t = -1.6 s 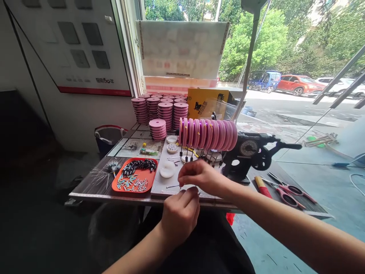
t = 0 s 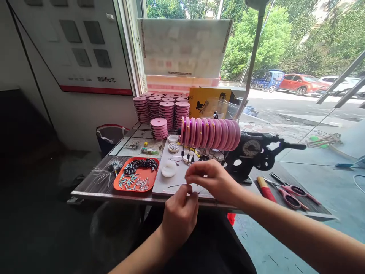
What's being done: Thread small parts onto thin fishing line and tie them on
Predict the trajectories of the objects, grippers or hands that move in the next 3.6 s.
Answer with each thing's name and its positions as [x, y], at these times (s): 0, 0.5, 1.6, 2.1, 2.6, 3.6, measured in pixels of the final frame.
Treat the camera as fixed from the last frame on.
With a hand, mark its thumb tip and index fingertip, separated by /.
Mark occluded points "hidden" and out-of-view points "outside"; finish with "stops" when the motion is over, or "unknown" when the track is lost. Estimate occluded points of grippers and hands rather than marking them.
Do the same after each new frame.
thin fishing line: [189, 186] [204, 196] [203, 198] [185, 190] [218, 205] [226, 206]
left hand: [194, 197]/[199, 199] [203, 200]/[201, 203] [203, 203]/[201, 205] [197, 200]/[204, 203] [215, 213]/[213, 212] [221, 214]/[222, 220]
right hand: [186, 188]/[188, 193] [209, 210]/[204, 214] [199, 221]/[199, 230] [183, 186]/[184, 190] [221, 226]/[212, 226] [237, 215]/[240, 227]

